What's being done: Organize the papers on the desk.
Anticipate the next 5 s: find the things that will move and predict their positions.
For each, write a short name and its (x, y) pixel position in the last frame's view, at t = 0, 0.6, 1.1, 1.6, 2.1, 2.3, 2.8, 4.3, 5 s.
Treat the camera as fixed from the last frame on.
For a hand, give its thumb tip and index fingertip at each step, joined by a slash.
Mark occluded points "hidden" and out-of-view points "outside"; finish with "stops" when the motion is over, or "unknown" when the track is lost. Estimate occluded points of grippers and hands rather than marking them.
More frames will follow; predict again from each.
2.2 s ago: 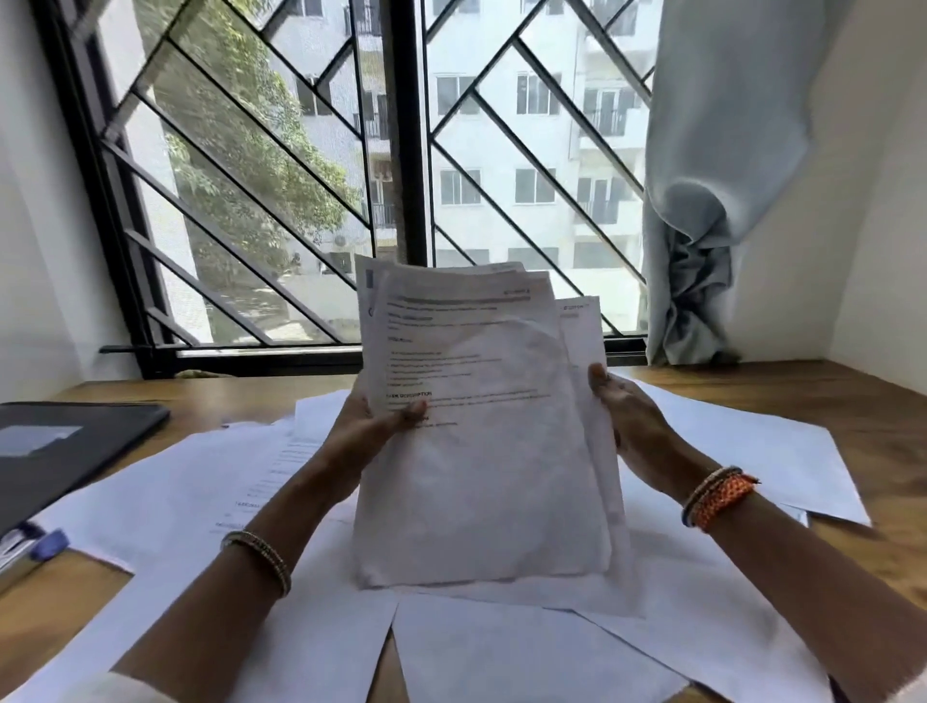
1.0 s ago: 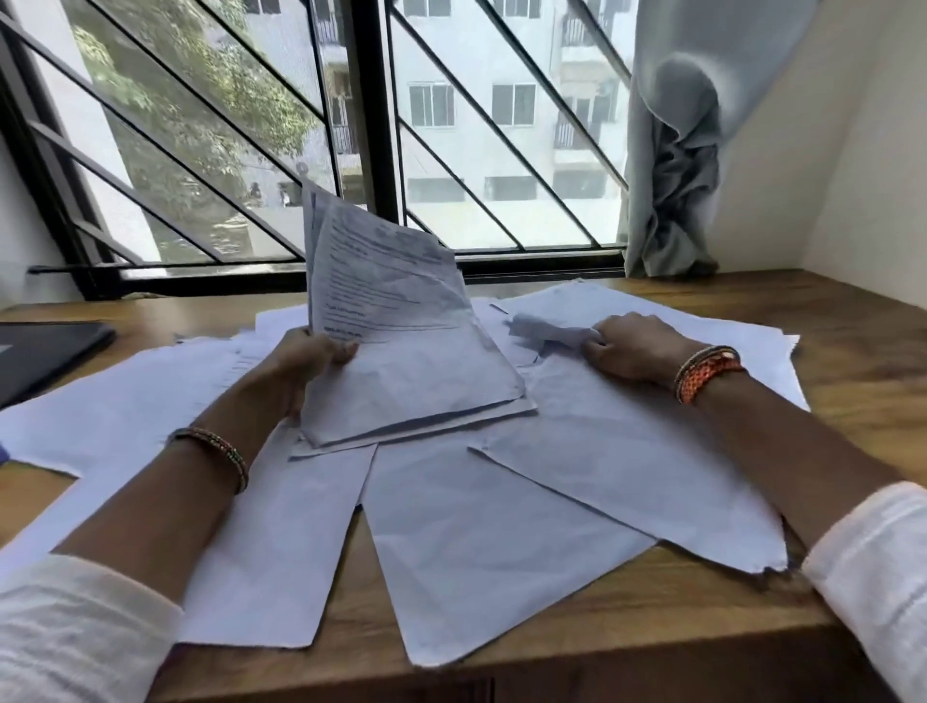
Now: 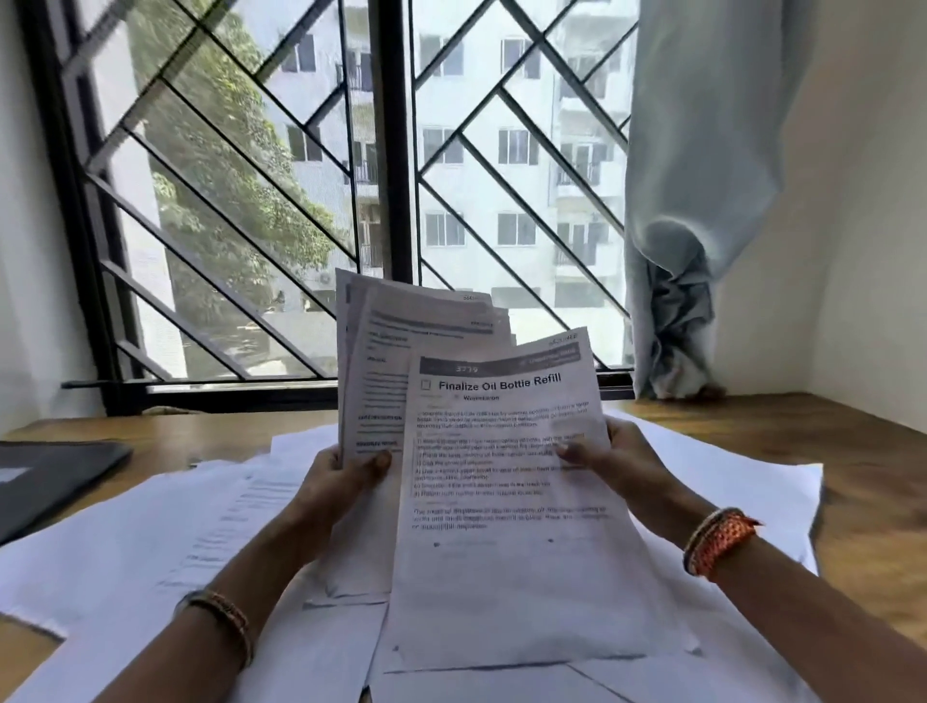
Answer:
stack of printed papers: (384, 428) (385, 429) (401, 443) (431, 435) (446, 420) (466, 432) (505, 484) (403, 449) (388, 459)
sheet titled Finalize Oil Bottle Refill: (521, 500) (517, 521) (540, 483) (656, 430) (610, 451) (605, 415) hidden hidden hidden
printed sheet with light grey header: (746, 493) (746, 493) (746, 493) (746, 493) (746, 493) (746, 493) (746, 493) (575, 458) (564, 482)
left hand: (389, 456)/(395, 446) (393, 459)/(400, 450) (388, 457)/(390, 445) (377, 441)/(380, 433) (399, 442)/(409, 431) (413, 444)/(421, 442) (447, 473)/(443, 456) (385, 447)/(387, 434) (363, 452)/(366, 438)
right hand: (556, 450)/(549, 432) (550, 461)/(542, 442) (577, 451)/(573, 434) (697, 423)/(706, 425) (627, 411)/(613, 389) (592, 426)/(582, 413) (562, 417)/(559, 441) (599, 456)/(583, 422) (586, 453)/(580, 435)

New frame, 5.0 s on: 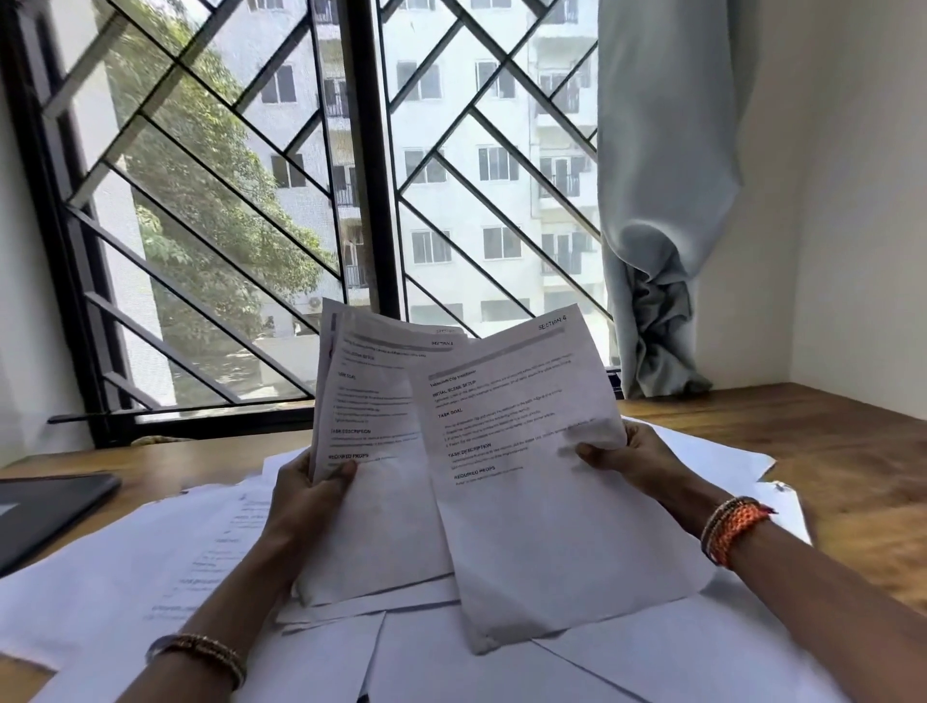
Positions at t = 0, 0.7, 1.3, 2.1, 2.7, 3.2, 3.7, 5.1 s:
stack of printed papers: (380, 471) (423, 455) (474, 473) (486, 478) (418, 506) (424, 495) (373, 557) (289, 616)
printed sheet with light grey header: (550, 478) (658, 372) hidden hidden hidden hidden hidden hidden
creased printed sheet with worn corner: (688, 645) (688, 645) (688, 645) (688, 645) (688, 645) (688, 645) (684, 610) (390, 549)
left hand: (354, 465)/(356, 450) (360, 448)/(361, 441) (412, 473)/(417, 454) (420, 482)/(433, 454) (374, 502)/(366, 477) (368, 502)/(363, 484) (309, 562)/(326, 530) (269, 560)/(287, 532)
right hand: (574, 452)/(567, 434) (712, 377)/(711, 371) (545, 434)/(530, 434) (555, 396)/(523, 413) (557, 482)/(577, 445) (571, 668)/(607, 607) (587, 652)/(620, 578) (463, 411)/(465, 397)

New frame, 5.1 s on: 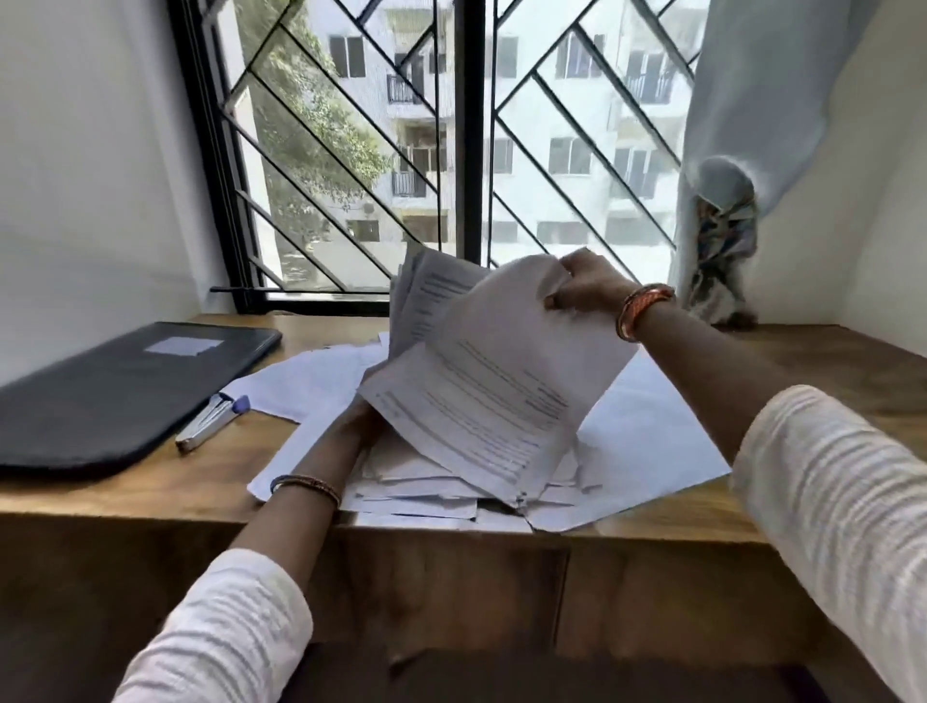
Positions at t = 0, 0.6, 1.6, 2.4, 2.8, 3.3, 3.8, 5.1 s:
stack of printed papers: (420, 420) (452, 398) (428, 415) (425, 429) (433, 436) (429, 444) (469, 372) (477, 402)
creased printed sheet with worn corner: (500, 377) (553, 310) (514, 363) (509, 375) (516, 375) (533, 397) (686, 301) (707, 382)
left hand: (411, 385)/(416, 373) (409, 374)/(406, 361) (382, 341)/(402, 353) (413, 362)/(405, 352) (424, 365)/(425, 360) (445, 368)/(439, 367) (418, 359)/(416, 354) (444, 378)/(443, 374)
right hand: (546, 304)/(548, 296) (617, 353)/(627, 346) (574, 390)/(584, 376) (623, 360)/(647, 355) (552, 342)/(558, 337) (576, 370)/(578, 367) (778, 294)/(772, 284) (556, 347)/(515, 333)

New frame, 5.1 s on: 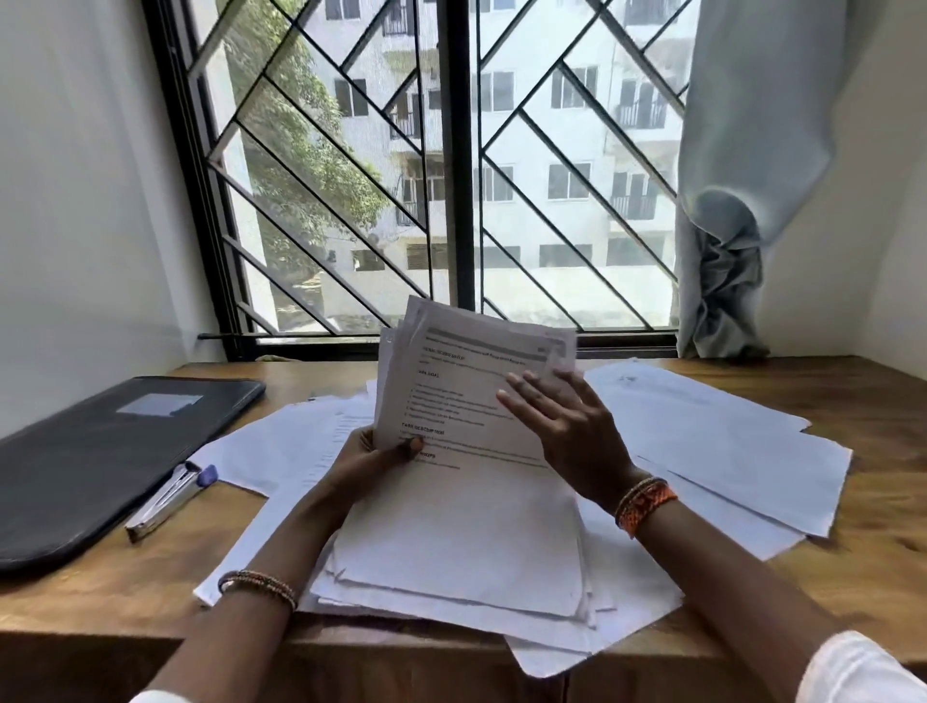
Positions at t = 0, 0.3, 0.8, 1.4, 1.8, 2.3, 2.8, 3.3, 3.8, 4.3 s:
stack of printed papers: (463, 471) (460, 460) (453, 499) (455, 502) (461, 505) (450, 507) (454, 488) (455, 490) (452, 440) (411, 413)
left hand: (424, 448)/(426, 437) (420, 436)/(413, 433) (420, 448)/(416, 444) (425, 461)/(424, 452) (428, 457)/(423, 458) (420, 458)/(421, 460) (417, 452)/(407, 456) (405, 458)/(405, 461) (396, 417)/(409, 420) (367, 425)/(358, 419)
right hand: (549, 406)/(505, 390) (516, 395)/(507, 342) (477, 398)/(437, 393) (489, 447)/(482, 411) (471, 430)/(454, 411) (489, 457)/(441, 379) (546, 421)/(550, 425) (566, 462)/(538, 433) (516, 435)/(509, 427) (498, 583)/(533, 488)

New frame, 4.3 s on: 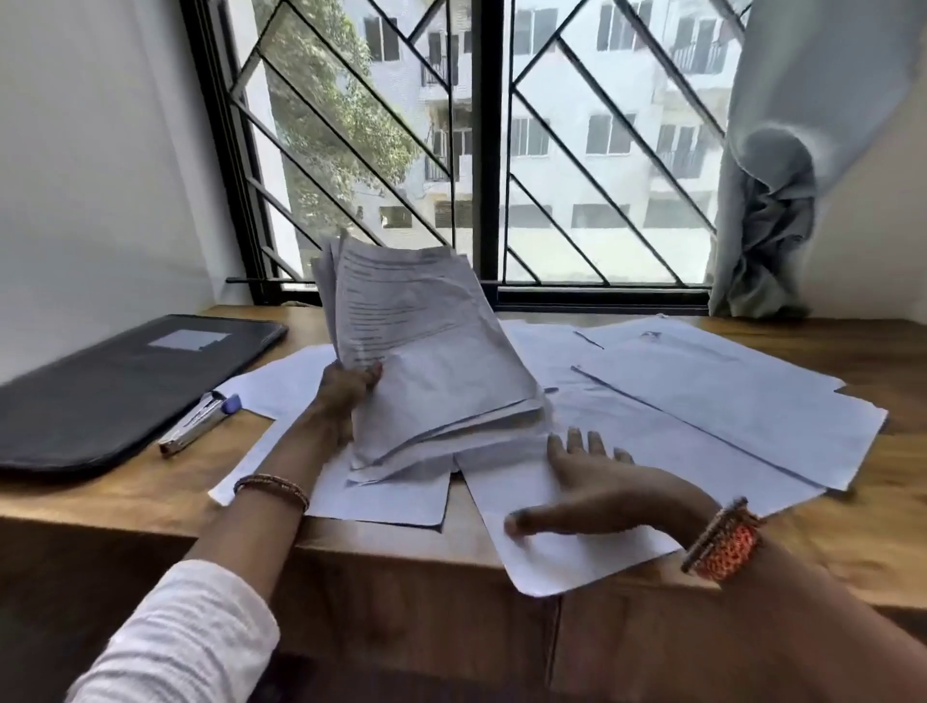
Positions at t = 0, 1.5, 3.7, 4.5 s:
stack of printed papers: (427, 355) (438, 321) (277, 262) (307, 330)
white sheet printed on one side: (623, 478) (525, 351) hidden hidden
white sheet with printed text sections: (355, 478) (355, 478) (355, 478) (383, 455)
left hand: (384, 363)/(376, 358) (417, 348)/(431, 349) (225, 275)/(214, 269) (255, 327)/(253, 328)
right hand: (502, 513)/(544, 432) (637, 323)/(645, 311) (341, 386)/(379, 392) (446, 369)/(473, 352)

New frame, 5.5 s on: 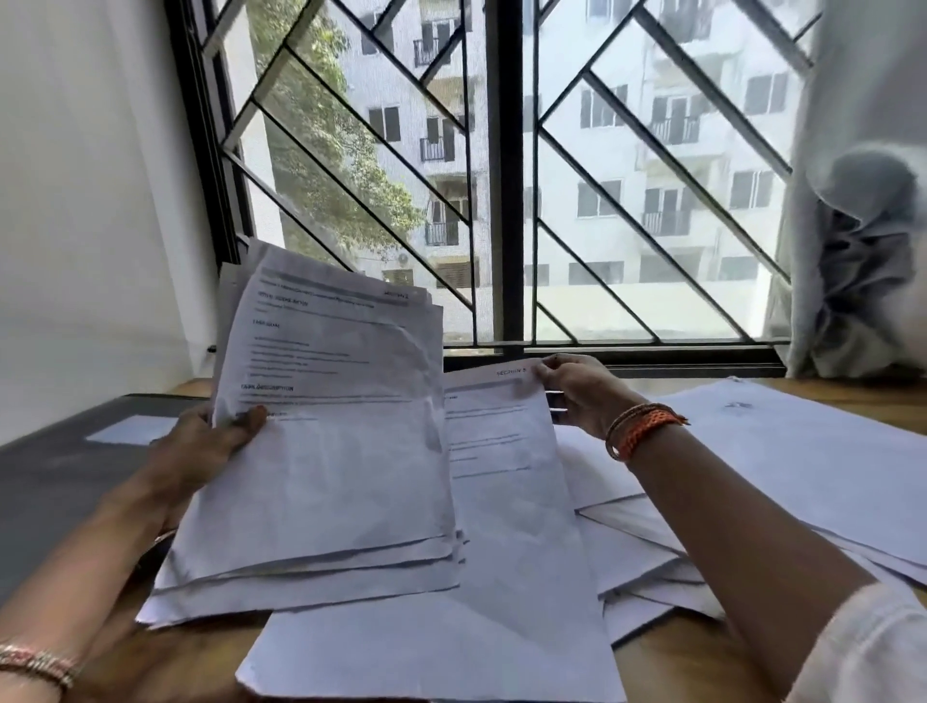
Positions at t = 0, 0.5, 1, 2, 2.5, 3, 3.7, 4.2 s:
stack of printed papers: (333, 435) (359, 442) (490, 388) (330, 377) (315, 360) (393, 382) (399, 417) (396, 419)
white sheet with printed text sections: (485, 544) (521, 523) (723, 304) hidden hidden hidden hidden hidden
printed sheet with two black bands: hidden hidden hidden (388, 583) (352, 495) (517, 256) (531, 355) (530, 359)
left hand: (274, 408)/(265, 416) (287, 421)/(293, 425) (424, 354)/(424, 349) (260, 378)/(254, 372) (262, 380)/(255, 380) (333, 372)/(335, 376) (375, 390)/(384, 394) (373, 387)/(382, 391)
right hand: (531, 371)/(521, 371) (511, 434)/(504, 436) (853, 316)/(751, 282) (321, 574)/(428, 528) (402, 446)/(400, 434) (596, 266)/(600, 274) (594, 379)/(580, 364) (594, 376)/(585, 362)

